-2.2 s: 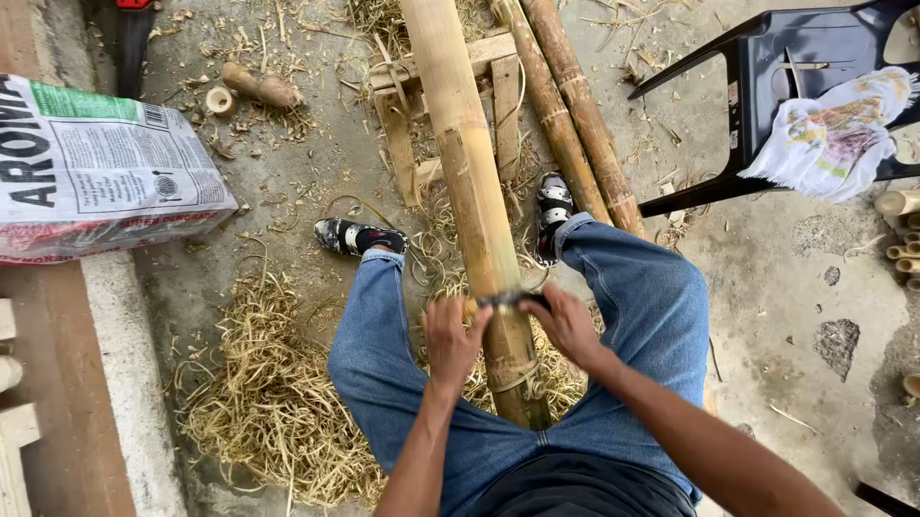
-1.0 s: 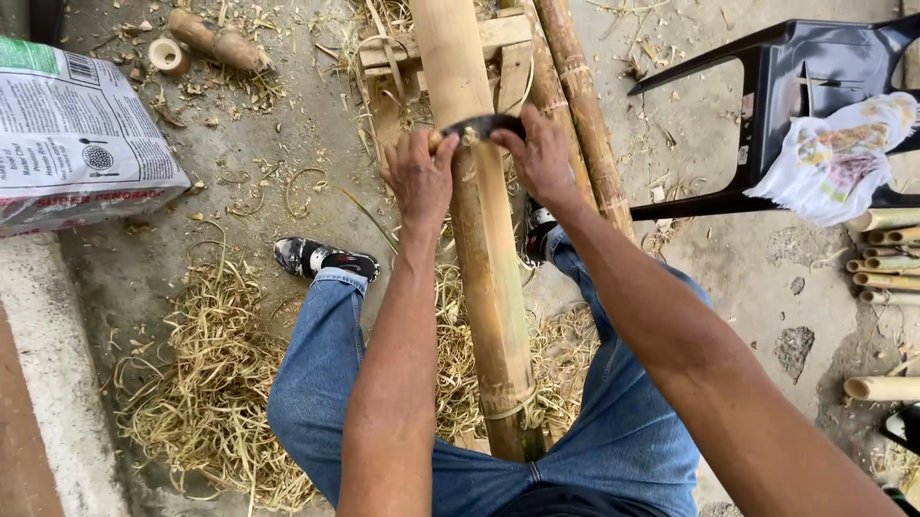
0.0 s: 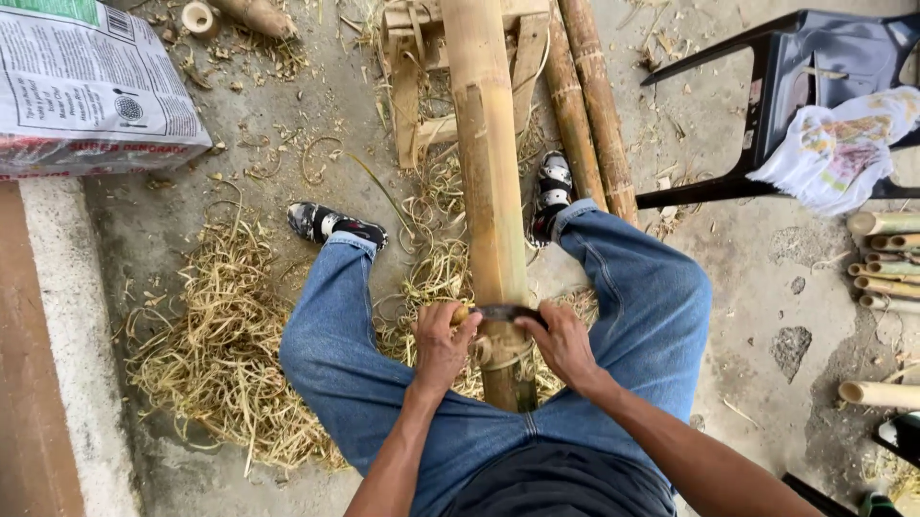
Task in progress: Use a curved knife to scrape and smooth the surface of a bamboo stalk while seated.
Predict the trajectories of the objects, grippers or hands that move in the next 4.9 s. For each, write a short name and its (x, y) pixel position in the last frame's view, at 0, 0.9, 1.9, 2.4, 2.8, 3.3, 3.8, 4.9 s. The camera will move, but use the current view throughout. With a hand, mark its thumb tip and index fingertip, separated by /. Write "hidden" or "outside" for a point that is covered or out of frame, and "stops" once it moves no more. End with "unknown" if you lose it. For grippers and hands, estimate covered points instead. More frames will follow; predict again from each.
curved knife with wooden handle: (497, 312) (487, 125) (490, 210) (477, 77) (488, 197) (486, 311) (472, 61) (478, 302)
left hand: (479, 314)/(464, 310) (466, 138)/(446, 141) (468, 219)/(455, 227) (457, 90)/(438, 103) (470, 208)/(455, 212) (468, 314)/(454, 309) (451, 68)/(435, 85) (456, 314)/(447, 311)
right hand: (518, 322)/(544, 326) (501, 133)/(527, 132) (510, 213)/(525, 221) (493, 84)/(524, 88) (510, 203)/(533, 201) (509, 319)/(531, 324) (495, 61)/(516, 70) (499, 306)/(519, 312)

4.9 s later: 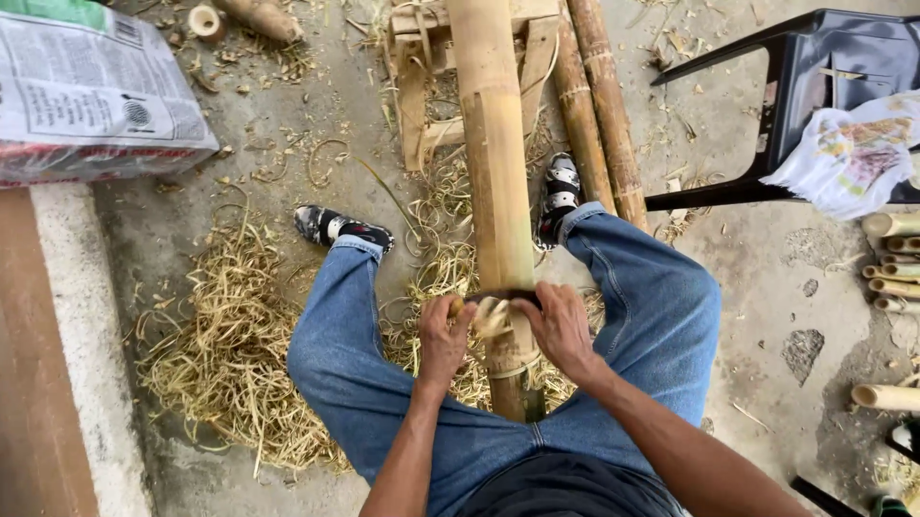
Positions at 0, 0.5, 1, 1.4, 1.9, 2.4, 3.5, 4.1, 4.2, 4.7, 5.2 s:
curved knife with wooden handle: (496, 297) (488, 46) (494, 163) (503, 326) (437, 281) (410, 325) (345, 279) (342, 246) (340, 237) (363, 251) (320, 244)
thick pale scraped bamboo stalk: (493, 118) (493, 118) (493, 118) (493, 118) (493, 118) (488, 75) (498, 76) (501, 81) (499, 82) (470, 81) (457, 66)
left hand: (474, 310)/(465, 307) (468, 55)/(448, 69) (474, 171)/(454, 172) (477, 335)/(463, 324) (420, 339)/(413, 343) (408, 352)/(386, 345) (361, 332)/(341, 333) (357, 290)/(338, 296) (358, 281)/(338, 289) (363, 298)/(344, 303) (335, 293)/(313, 299)
right hand: (518, 301)/(538, 307) (510, 51)/(532, 58) (513, 166)/(539, 165) (524, 332)/(546, 329) (564, 293)/(578, 283) (502, 326)/(522, 314) (472, 293)/(519, 279) (472, 293)/(524, 282) (471, 294)/(513, 286) (453, 286)/(499, 266) (451, 283)/(492, 271)

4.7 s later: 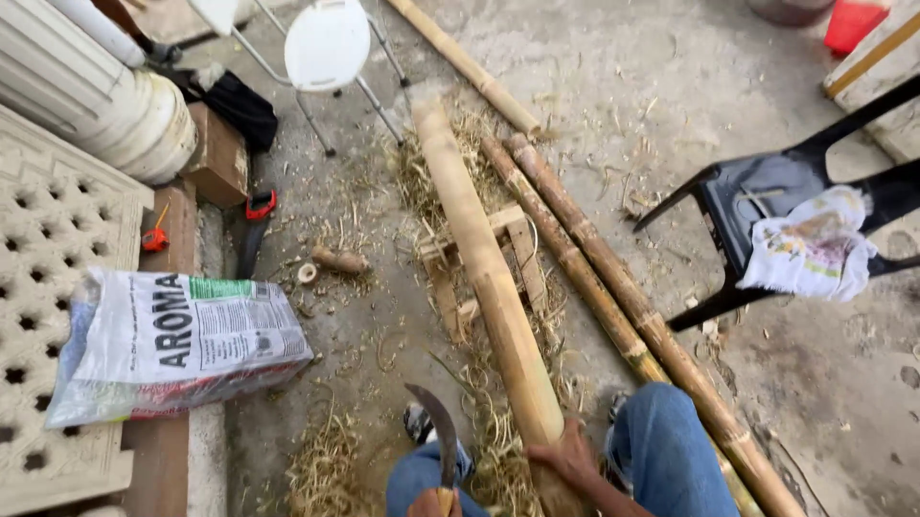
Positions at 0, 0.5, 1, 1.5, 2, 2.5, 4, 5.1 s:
curved knife with wooden handle: (446, 435) (413, 439) (430, 445) (434, 456) (465, 362) (490, 302) (547, 454) (545, 393)
thick pale scraped bamboo stalk: (496, 290) (483, 285) (499, 287) (495, 302) (489, 321) stops
left hand: (453, 481)/(438, 487) (430, 483)/(413, 493) (455, 496)/(442, 514) (463, 492)/(441, 499) (448, 407)/(446, 423) (478, 308)/(467, 325) (541, 459)/(519, 462) (532, 403)/(511, 403)
right hand: (523, 446)/(562, 422) (518, 441)/(554, 425) (523, 440)/(564, 417) (526, 454)/(559, 426) (654, 329)/(657, 330) (507, 295)/(517, 299) (576, 459)/(585, 466) (558, 394)/(572, 396)

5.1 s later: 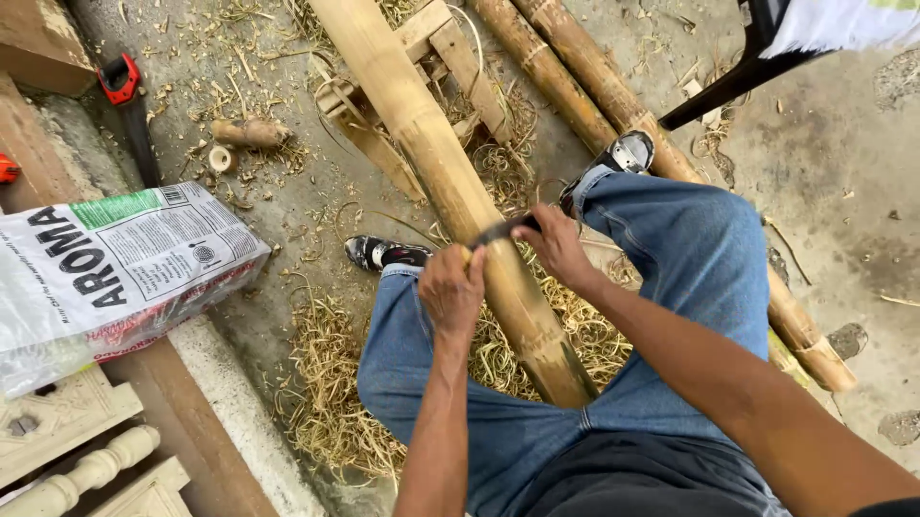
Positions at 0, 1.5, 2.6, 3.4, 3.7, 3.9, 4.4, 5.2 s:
curved knife with wooden handle: (497, 233) (467, 210) (390, 97) (486, 266) (515, 332) (473, 278) (379, 104) (438, 211)
left hand: (483, 250)/(460, 254) (454, 225)/(434, 236) (380, 116)/(366, 129) (473, 279)/(452, 281) (500, 348)/(485, 347) (462, 295)/(453, 298) (367, 122)/(356, 134) (426, 229)/(407, 229)
right hand: (513, 229)/(529, 225) (484, 208)/(503, 204) (406, 93)/(429, 87) (507, 259)/(524, 255) (541, 320)/(554, 314) (493, 273)/(514, 269) (398, 98)/(420, 87) (452, 209)/(474, 195)

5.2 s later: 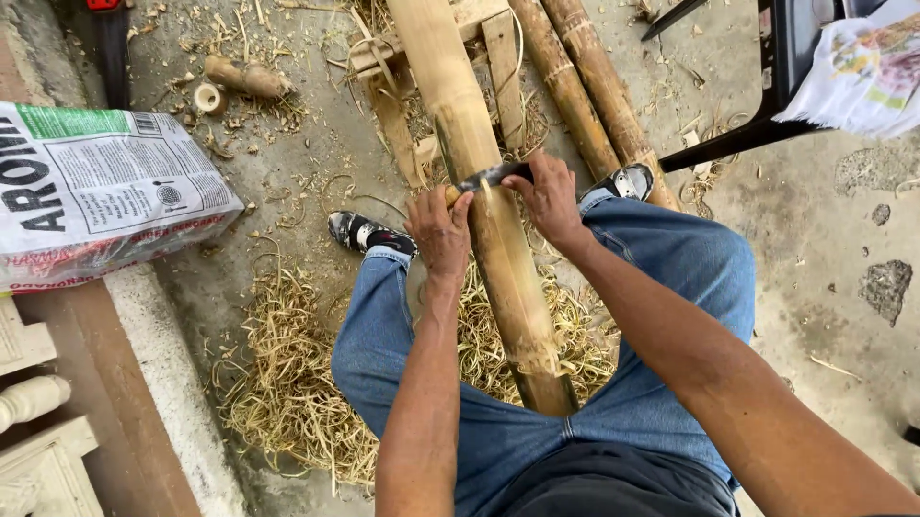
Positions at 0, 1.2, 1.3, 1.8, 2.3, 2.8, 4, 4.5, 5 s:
curved knife with wooden handle: (486, 178) (463, 91) (455, 68) (481, 165) (528, 326) (479, 139) (544, 356) (443, 132) (454, 143)
left hand: (471, 193)/(445, 190) (444, 111)/(429, 118) (437, 87)/(418, 94) (462, 188)/(438, 186) (518, 343)/(497, 337) (459, 156)/(439, 155) (533, 375)/(509, 366) (425, 147)/(411, 154) (436, 164)/(418, 166)
right hand: (503, 179)/(525, 170) (484, 88)/(496, 92) (472, 72)/(489, 71) (500, 170)/(522, 164) (556, 325)/(576, 322) (502, 136)/(515, 136) (568, 361)/(579, 354) (460, 126)/(482, 123) (472, 138)/(496, 141)

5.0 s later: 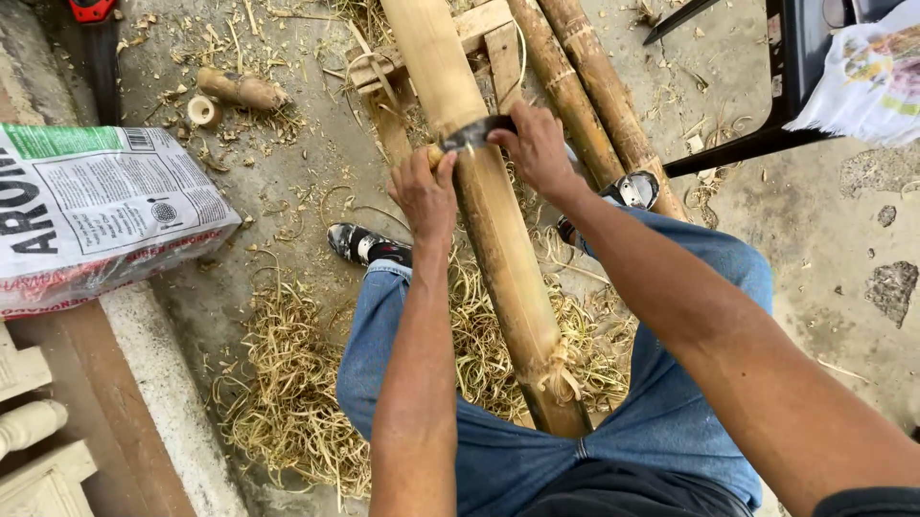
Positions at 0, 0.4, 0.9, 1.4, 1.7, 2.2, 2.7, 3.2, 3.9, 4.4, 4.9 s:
curved knife with wooden handle: (471, 135) (507, 241) (519, 313) (437, 76) (454, 124) (499, 249) (525, 336) (443, 94) (487, 235) (522, 340) (437, 112)
left hand: (452, 156)/(433, 160) (492, 258)/(469, 252) (504, 330)/(484, 320) (422, 95)/(405, 103) (438, 142)/(419, 145) (486, 263)/(464, 258) (501, 353)/(490, 337) (430, 109)/(416, 120) (472, 254)/(457, 255) (505, 354)/(491, 342) (424, 127)/(411, 137)
right hand: (491, 129)/(515, 132) (528, 240)/(549, 236) (545, 314)/(564, 308) (457, 73)/(481, 70) (472, 120)/(492, 120) (520, 249)/(544, 243) (549, 335)/(576, 334) (460, 90)/(486, 90) (507, 237)/(526, 230) (544, 345)/(567, 343) (455, 108)/(475, 96)

